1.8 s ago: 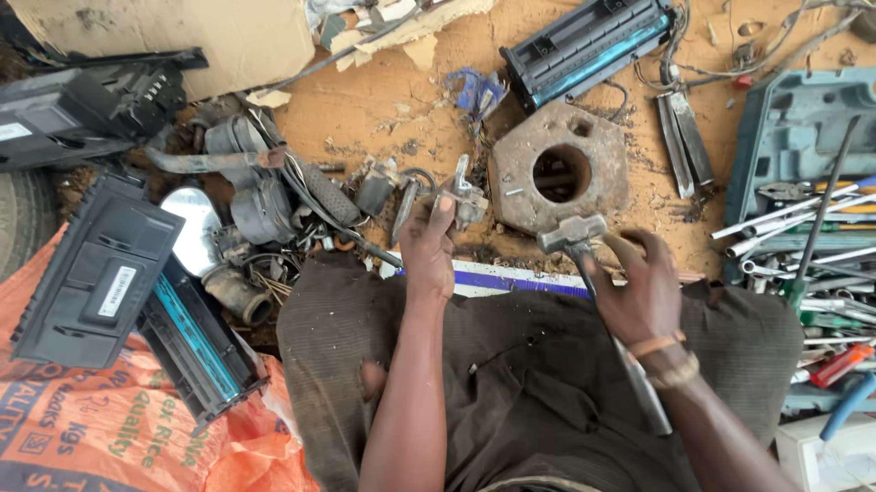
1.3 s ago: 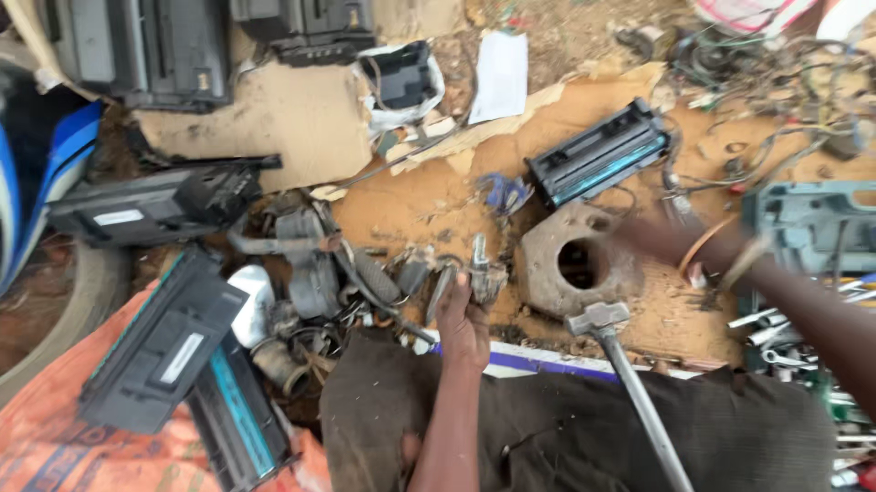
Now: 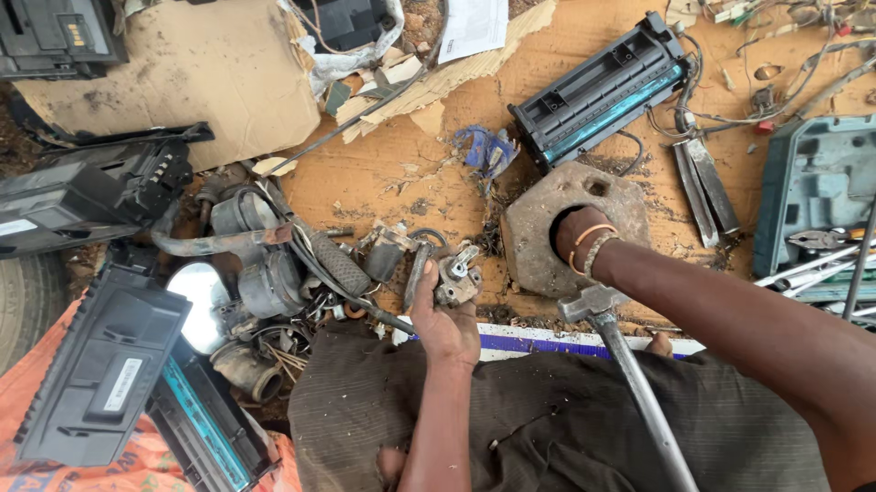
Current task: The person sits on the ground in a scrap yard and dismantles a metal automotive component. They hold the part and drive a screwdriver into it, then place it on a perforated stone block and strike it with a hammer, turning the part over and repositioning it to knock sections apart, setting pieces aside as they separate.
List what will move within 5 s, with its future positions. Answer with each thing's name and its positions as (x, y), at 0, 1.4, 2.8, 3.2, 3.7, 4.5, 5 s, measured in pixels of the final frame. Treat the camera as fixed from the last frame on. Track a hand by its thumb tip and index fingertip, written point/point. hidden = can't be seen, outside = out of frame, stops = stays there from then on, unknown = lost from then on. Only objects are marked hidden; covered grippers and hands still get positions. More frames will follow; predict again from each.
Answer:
steel hammer with metal handle: (627, 366) (627, 366) (627, 366) (627, 366) (617, 357) (616, 357) (607, 361)
small cast metal automotive part: (458, 276) (459, 267) (545, 314) (550, 312) (548, 278) (554, 295) (554, 295)
short steel chisel: (416, 273) (416, 273) (416, 273) (416, 273) (416, 273) (417, 252) (418, 242)
left hand: (428, 267)/(436, 254) (417, 242)/(432, 227) (515, 268)/(536, 258) (554, 317)/(546, 262) (541, 291)/(523, 241) (434, 249)/(425, 243) (431, 244)/(407, 233)
right hand: (575, 246)/(577, 242) (627, 417)/(591, 361) (553, 325)/(549, 304) (561, 310)/(554, 296) (593, 344)/(615, 316) (604, 321)/(590, 316) (588, 318)/(572, 314)

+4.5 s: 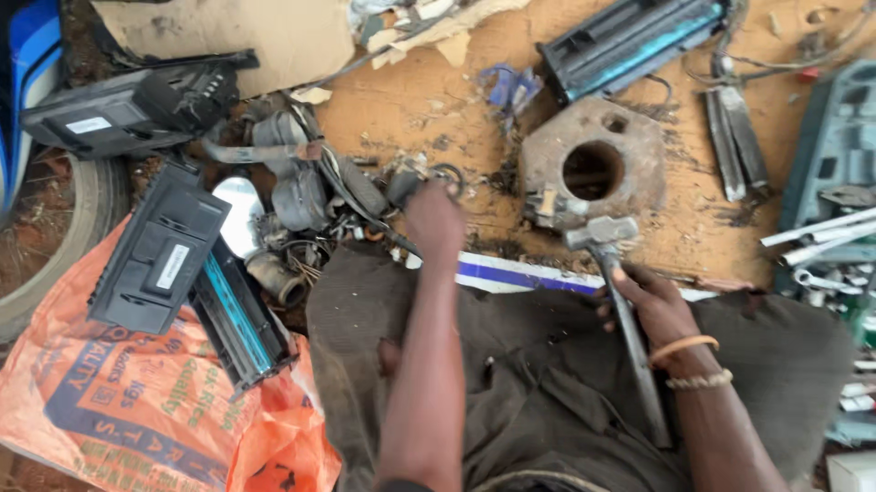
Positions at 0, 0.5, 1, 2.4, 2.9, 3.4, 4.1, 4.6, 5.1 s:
steel hammer with metal handle: (623, 303) (614, 305) (619, 306) (682, 272) (616, 251) (679, 233) (619, 222) (633, 221) (572, 331)
short steel chisel: (438, 192) (441, 184) (526, 177) (554, 182) (549, 202) (545, 198) (546, 197) (537, 183) (457, 179)
left hand: (457, 196)/(449, 190) (454, 190)/(432, 178) (543, 191)/(533, 169) (557, 198)/(553, 164) (558, 207)/(555, 173) (550, 199)/(554, 170) (553, 196)/(545, 166) (544, 184)/(536, 172) (466, 181)/(451, 173)
right hand: (618, 275)/(606, 271) (601, 269)/(587, 268) (609, 271)/(597, 270) (668, 266)/(671, 246) (618, 274)/(649, 240) (664, 269)/(690, 231) (619, 254)/(642, 196) (633, 249)/(660, 211) (529, 320)/(545, 285)

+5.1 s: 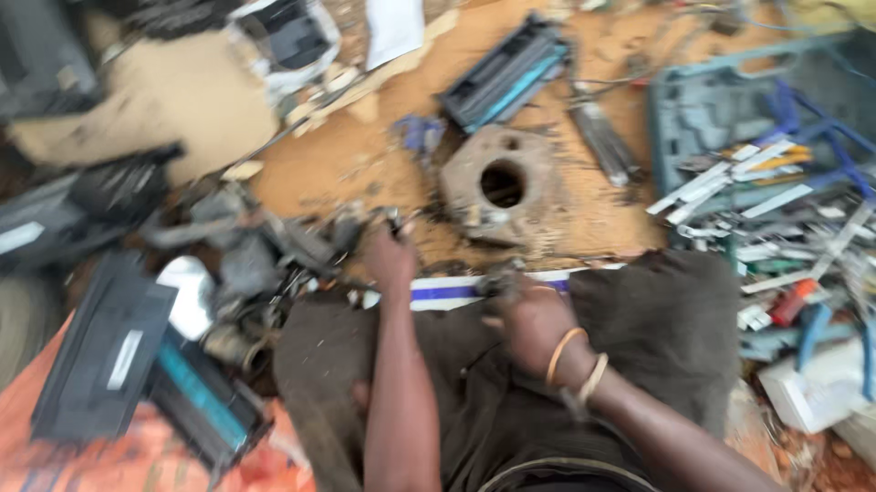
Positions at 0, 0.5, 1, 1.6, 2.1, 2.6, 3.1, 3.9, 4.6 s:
steel hammer with metal handle: (527, 328) (521, 322) (518, 336) (516, 330) (524, 328) (534, 328) (790, 318) (614, 207) (611, 224)
short steel chisel: (394, 223) hidden hidden (413, 219) (474, 195) (481, 198) (502, 196) (512, 196) (472, 195)
left hand: (404, 224)/(388, 220) (452, 244)/(435, 203) (458, 234)/(437, 203) (420, 237)/(411, 236) (489, 207)/(481, 193) (489, 209)/(482, 190) (504, 210)/(496, 185) (512, 212)/(507, 183) (492, 204)/(490, 191)
right hand: (490, 332)/(495, 298) (392, 358)/(390, 315) (502, 335)/(522, 305) (502, 319)/(501, 303) (509, 308)/(507, 304) (515, 302)/(510, 300) (777, 234)/(796, 223) (627, 257)/(642, 232) (585, 284)/(600, 280)

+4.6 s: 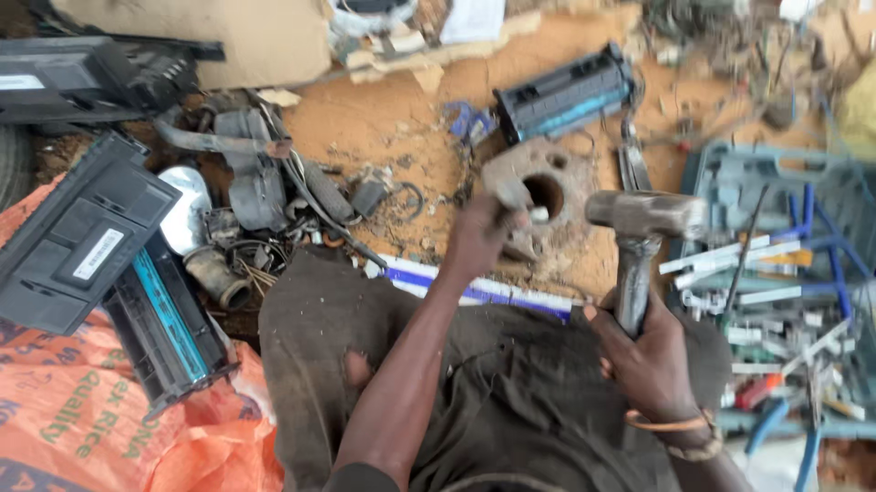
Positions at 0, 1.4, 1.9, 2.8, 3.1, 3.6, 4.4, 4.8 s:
steel hammer with metal handle: (634, 267) (554, 337) stops
small cast metal automotive part: (523, 230) (526, 225) (532, 233) (544, 255) (552, 253) (587, 255) (589, 258) (631, 278)
short steel chisel: (508, 197) (456, 188) stops
left hand: (520, 212)/(520, 198) (224, 472)/(230, 450) (199, 409)/(199, 390) (518, 267)/(520, 242) (475, 230)/(466, 211) (473, 224)/(468, 213) (465, 216)/(460, 204) (460, 217)/(456, 205)
right hand: (589, 317)/(603, 317) (523, 241)/(534, 225) (535, 253)/(548, 228) (551, 274)/(533, 286) (558, 280)/(564, 275) (577, 276)/(579, 270) (589, 286)/(588, 285) (595, 287)/(595, 273)

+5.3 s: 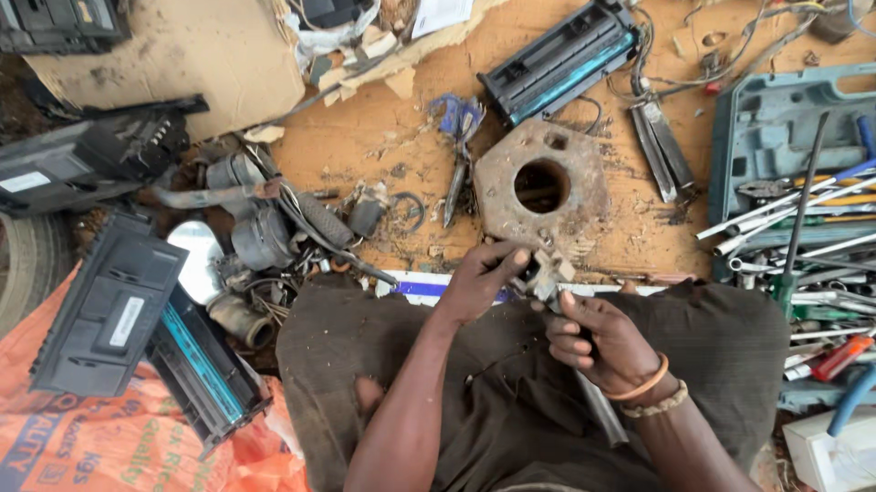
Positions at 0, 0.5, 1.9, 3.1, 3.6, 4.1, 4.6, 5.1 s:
steel hammer with metal handle: (586, 383) (586, 383) (586, 383) (546, 334) (547, 337) (570, 338) (640, 248) (803, 41)
small cast metal automotive part: (542, 271) (536, 258) (552, 138) (565, 121) stops
short steel chisel: (453, 193) (453, 193) (453, 193) (505, 84) (529, 92) (540, 98) (572, 97) (500, 118)
left hand: (524, 257)/(538, 253) (527, 234)/(528, 256) (552, 173)/(535, 127) (518, 93)/(517, 89) (546, 105)/(542, 98) (552, 118)/(546, 92) (573, 127)/(573, 101) (520, 131)/(519, 130)
right hand: (572, 296)/(553, 315) (659, 268)/(668, 236) (577, 271)/(562, 266) (519, 330)/(529, 303) (516, 339)/(530, 303) (543, 333)/(544, 333) (719, 169)/(733, 136) (753, 123)/(776, 67)

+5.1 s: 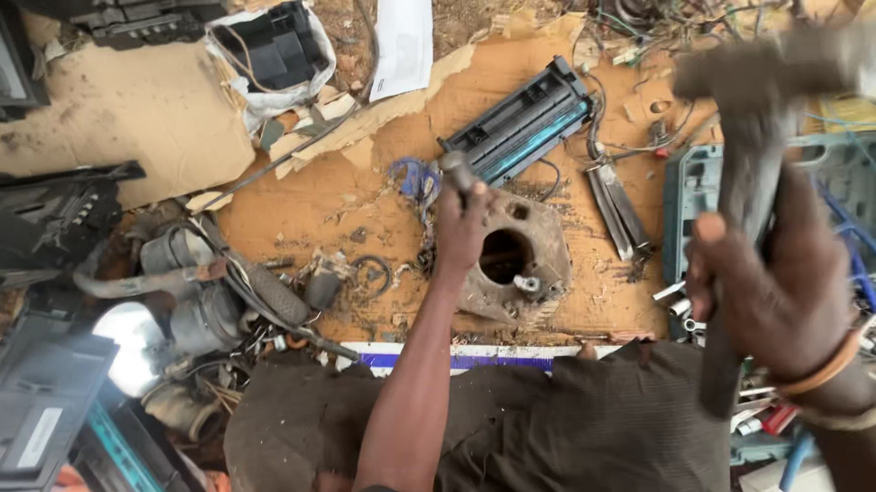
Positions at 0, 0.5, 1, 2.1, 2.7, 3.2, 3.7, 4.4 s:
steel hammer with metal handle: (750, 178) (604, 311) (580, 311) (559, 312) (568, 299) (596, 300) (529, 302) (531, 291)
small cast metal automotive part: (526, 290) (544, 282) (502, 288) (548, 300) (442, 294) stops
short steel chisel: (461, 178) (509, 267) (451, 281) (395, 307) stops
left hand: (482, 188)/(480, 185) (526, 280)/(504, 265) (465, 268)/(467, 263) (482, 314)/(453, 277) (447, 304)/(419, 254) (443, 308)/(431, 254) (441, 302)/(438, 253) (457, 304)/(440, 256)
right hand: (704, 224)/(722, 168) (579, 282)/(578, 286) (566, 280)/(588, 259) (519, 314)/(521, 274) (550, 298)/(566, 293) (586, 284)/(585, 280) (526, 358)/(548, 303) (538, 354)/(558, 301)

